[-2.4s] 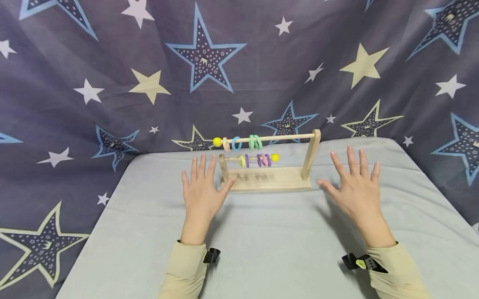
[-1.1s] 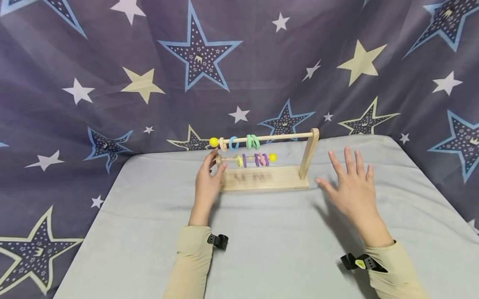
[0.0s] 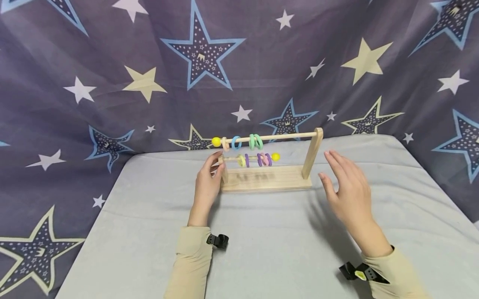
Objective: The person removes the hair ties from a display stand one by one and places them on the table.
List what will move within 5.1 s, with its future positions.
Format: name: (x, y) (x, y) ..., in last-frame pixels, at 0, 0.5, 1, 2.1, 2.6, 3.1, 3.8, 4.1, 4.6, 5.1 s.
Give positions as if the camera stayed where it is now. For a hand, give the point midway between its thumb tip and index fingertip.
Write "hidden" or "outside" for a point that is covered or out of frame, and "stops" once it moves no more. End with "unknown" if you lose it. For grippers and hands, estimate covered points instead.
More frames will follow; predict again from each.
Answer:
right hand: (317, 162) (307, 169) (298, 175) (276, 168) (269, 168) (266, 164) (265, 164) (268, 164) (272, 162) (274, 163)

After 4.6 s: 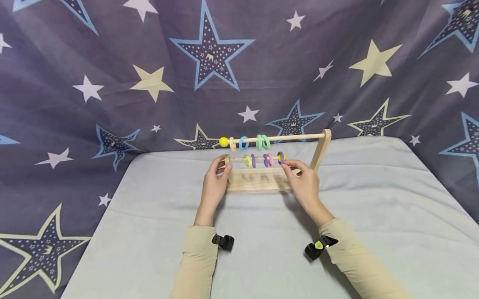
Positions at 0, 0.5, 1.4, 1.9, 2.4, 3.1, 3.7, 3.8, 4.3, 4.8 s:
purple hair tie: (281, 158) (285, 158) (285, 169) (276, 176) (261, 180) (243, 195) (238, 203) stops
right hand: (278, 163) (281, 164) (282, 176) (273, 183) (259, 185) (242, 199) (238, 205) (238, 205) (239, 202) (245, 193)

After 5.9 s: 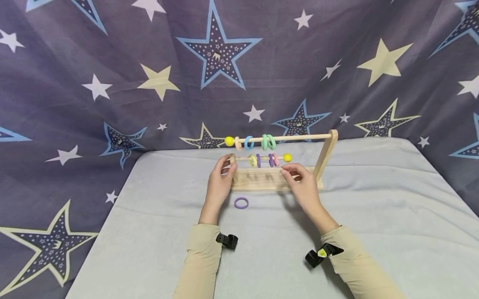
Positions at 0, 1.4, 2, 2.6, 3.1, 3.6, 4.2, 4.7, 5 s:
pink hair tie: (276, 160) (274, 161) (274, 161) (281, 159) (285, 160) (288, 159) (292, 160) (293, 165) (293, 168)
right hand: (276, 168) (268, 166) (268, 168) (275, 165) (279, 164) (284, 164) (286, 165) (287, 170) (288, 174)

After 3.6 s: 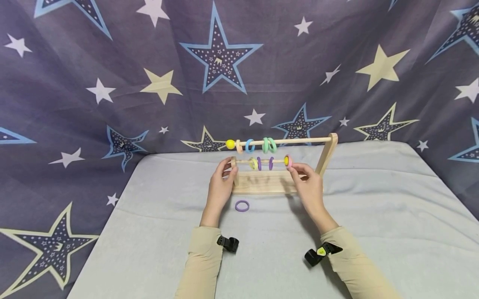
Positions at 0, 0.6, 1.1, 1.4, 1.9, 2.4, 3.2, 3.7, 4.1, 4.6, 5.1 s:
pink hair tie: (289, 162) (293, 163) (293, 168) (294, 171) (291, 176) (284, 184) (269, 196) (262, 202) (260, 204) stops
right hand: (285, 166) (287, 168) (288, 173) (288, 177) (287, 182) (282, 190) (267, 200) (261, 205) stops

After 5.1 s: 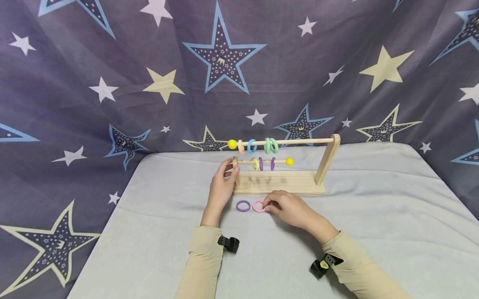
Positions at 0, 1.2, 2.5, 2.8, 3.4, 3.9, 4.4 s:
right hand: (259, 207) (265, 188) (271, 171) (270, 169) (267, 169) (268, 169) (271, 169)

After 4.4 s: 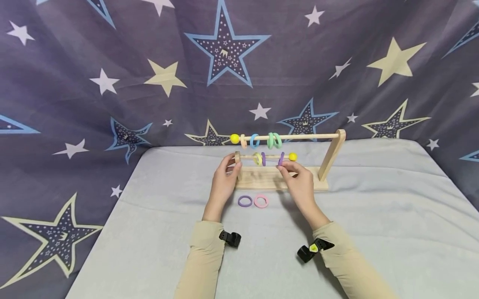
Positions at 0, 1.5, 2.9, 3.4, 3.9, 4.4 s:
purple hair tie: (281, 159) (299, 158) (296, 178) (291, 188) (284, 196) (280, 201)
right hand: (274, 165) (293, 164) (293, 184) (288, 195) (282, 201) (280, 205)

